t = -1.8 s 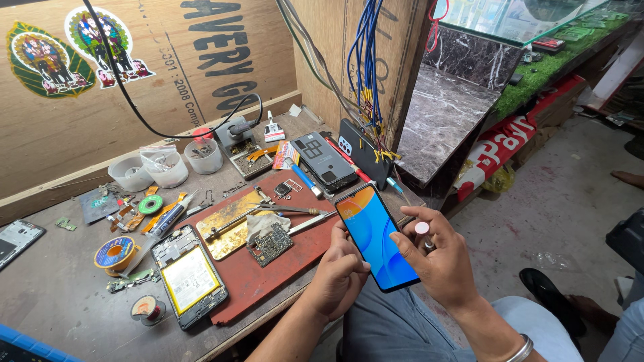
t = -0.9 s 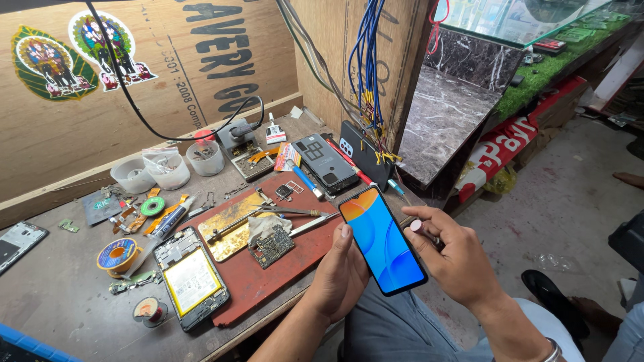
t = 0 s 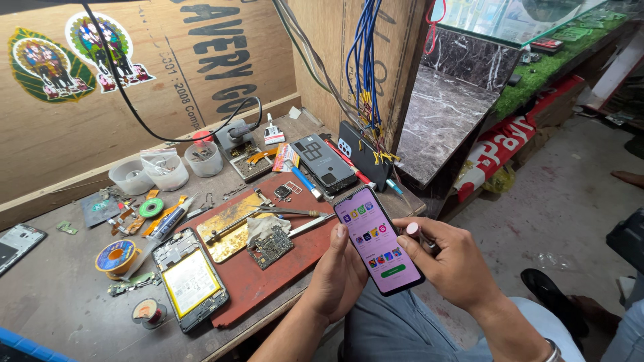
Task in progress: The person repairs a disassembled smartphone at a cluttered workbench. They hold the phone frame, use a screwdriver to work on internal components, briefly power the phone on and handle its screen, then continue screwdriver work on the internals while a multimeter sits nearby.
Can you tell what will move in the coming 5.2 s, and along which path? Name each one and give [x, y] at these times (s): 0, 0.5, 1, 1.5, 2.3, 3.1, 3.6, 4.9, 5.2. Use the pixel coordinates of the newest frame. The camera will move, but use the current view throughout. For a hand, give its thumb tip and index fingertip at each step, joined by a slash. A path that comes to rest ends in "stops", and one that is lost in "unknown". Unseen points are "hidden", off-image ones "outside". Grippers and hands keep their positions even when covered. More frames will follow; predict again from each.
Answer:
smartphone without back cover: [378, 240] [379, 244] [350, 264] [374, 268] [373, 269] [366, 272] stops
silver screwdriver with pink cap: [423, 238] [428, 239] [387, 181] [289, 173] [300, 172] [390, 207] [385, 209] [399, 201] [393, 201]
small black camera lens cover: [282, 191] [282, 191] [282, 191] [282, 191] [292, 186] [354, 224] [354, 225] [371, 223] [369, 217]
left hand: [340, 223]/[373, 215] [351, 230]/[369, 217] [335, 240]/[381, 222] [371, 244]/[404, 237] [370, 244]/[403, 236] [356, 250]/[390, 255] stops
right hand: [401, 241]/[395, 225] [408, 245]/[397, 229] [377, 192]/[366, 182] [294, 188]/[279, 172] [304, 196]/[292, 181] [366, 222]/[362, 214] [360, 225]/[357, 216] [378, 215]/[382, 217] [377, 217]/[372, 200]

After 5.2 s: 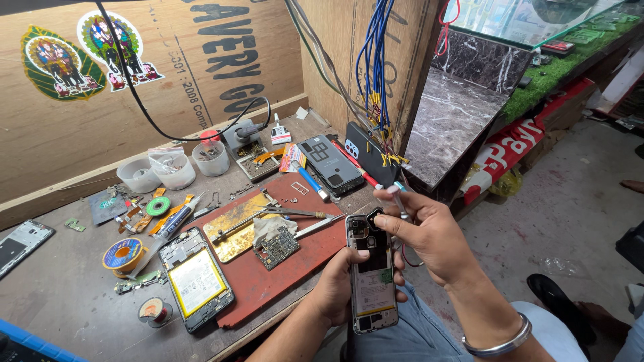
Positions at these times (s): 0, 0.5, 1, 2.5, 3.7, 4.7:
silver screwdriver with pink cap: [401, 203] [399, 211] [391, 217] [398, 220] [399, 216] [413, 210]
small black camera lens cover: [376, 219] [365, 229] [364, 234] [368, 230] [369, 228] [382, 228]
right hand: [384, 220]/[379, 202] [373, 224]/[371, 223] [368, 232]/[363, 221] [379, 236]/[374, 223] [378, 233]/[369, 216] [392, 221]/[396, 221]

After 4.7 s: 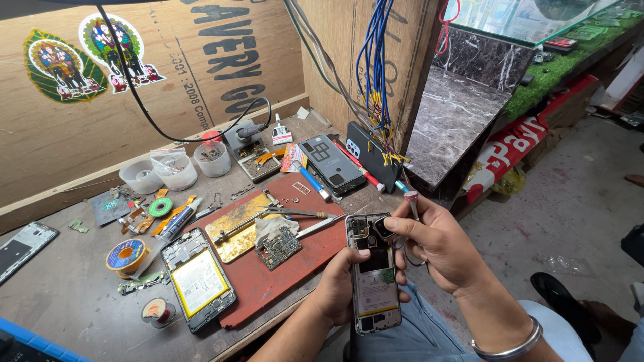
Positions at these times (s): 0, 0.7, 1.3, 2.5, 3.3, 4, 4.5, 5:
smartphone without back cover: [374, 274] [377, 277] [377, 279] [380, 285] [390, 289] [395, 296] stops
silver screwdriver with pink cap: [415, 209] [404, 215] [402, 216] [407, 214] [306, 181] [280, 184] stops
small black camera lens cover: [383, 227] [369, 232] [370, 234] [367, 235] [381, 237] hidden hidden hidden
left hand: [365, 251]/[400, 260] [371, 258]/[398, 260] [373, 260]/[399, 267] [364, 236]/[409, 265] [380, 240]/[413, 255] [384, 240]/[420, 261] [382, 240]/[420, 267] [381, 239]/[420, 260]
right hand: [394, 221]/[398, 220] [376, 234]/[377, 221] [372, 236]/[373, 224] [378, 236]/[381, 232] [300, 195]/[293, 182] [277, 192]/[274, 183] [277, 191]/[273, 180] [285, 197]/[278, 179]

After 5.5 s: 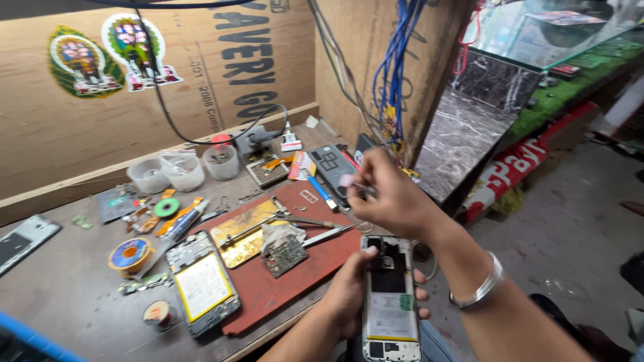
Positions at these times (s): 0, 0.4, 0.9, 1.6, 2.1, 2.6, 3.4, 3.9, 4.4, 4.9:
smartphone without back cover: [389, 301] [392, 301] [399, 311] stops
silver screwdriver with pink cap: [360, 187] [410, 235] [422, 247] [411, 255] [416, 244] [423, 222] [428, 228] stops
small black camera lens cover: [373, 244] [377, 248] [383, 256] stops
left hand: [372, 248]/[414, 270] [377, 249]/[416, 266] [392, 262]/[420, 267] [387, 263]/[409, 267] stops
right hand: [352, 202]/[361, 178] [391, 245]/[416, 228] [401, 254]/[424, 240] [403, 253]/[418, 245] [403, 245]/[421, 243] [419, 234]/[416, 213] [430, 230]/[461, 195] stops

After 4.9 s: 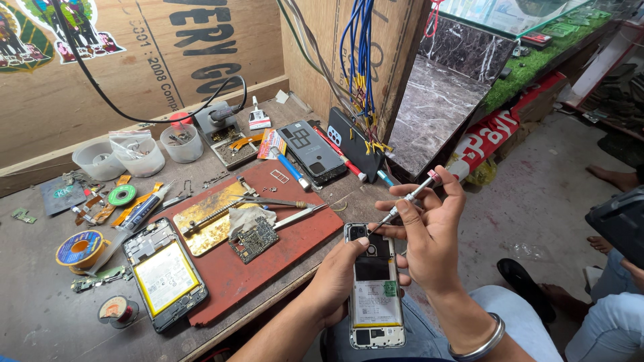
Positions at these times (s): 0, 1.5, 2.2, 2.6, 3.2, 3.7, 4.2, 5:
silver screwdriver with pink cap: [404, 202] [385, 219] [393, 220] [392, 216] [375, 175] [272, 166] [265, 170] [295, 155]
left hand: [363, 241]/[387, 238] [362, 239]/[383, 242] [361, 241]/[384, 242] [361, 240]/[383, 242] [371, 247]/[390, 244] [377, 244]/[394, 237] [381, 243]/[400, 234] [373, 245]/[391, 240]
right hand: [405, 202]/[435, 168] [390, 226]/[402, 210] [400, 213]/[420, 202] [400, 214]/[420, 201] [368, 185]/[397, 133] [282, 178]/[258, 152] [273, 184]/[256, 166] [285, 172]/[289, 130]

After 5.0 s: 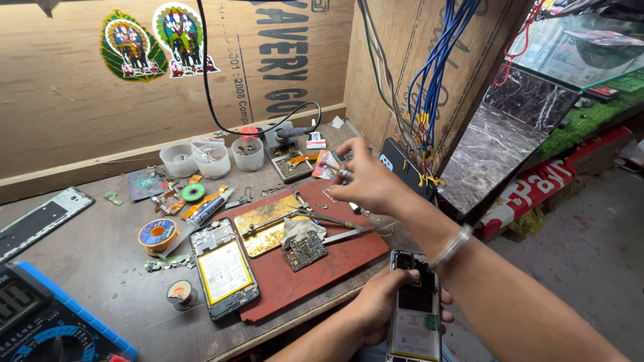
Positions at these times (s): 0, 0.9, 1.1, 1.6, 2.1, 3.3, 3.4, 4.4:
silver screwdriver with pink cap: [345, 177] [424, 259] [424, 263] [422, 270] [418, 271] [434, 233] [429, 239] [418, 243]
left hand: [411, 275]/[429, 274] [364, 235]/[433, 256] [366, 237]/[434, 259] [364, 236]/[433, 262] [366, 237]/[422, 248] [354, 232]/[427, 258] [355, 232]/[428, 263] [359, 234]/[426, 252]
right hand: [334, 191]/[343, 153] [406, 268]/[432, 245] [405, 271]/[429, 247] [408, 278]/[425, 258] [407, 279]/[422, 261] [441, 239]/[467, 197] [432, 244]/[460, 202] [402, 260]/[430, 221]

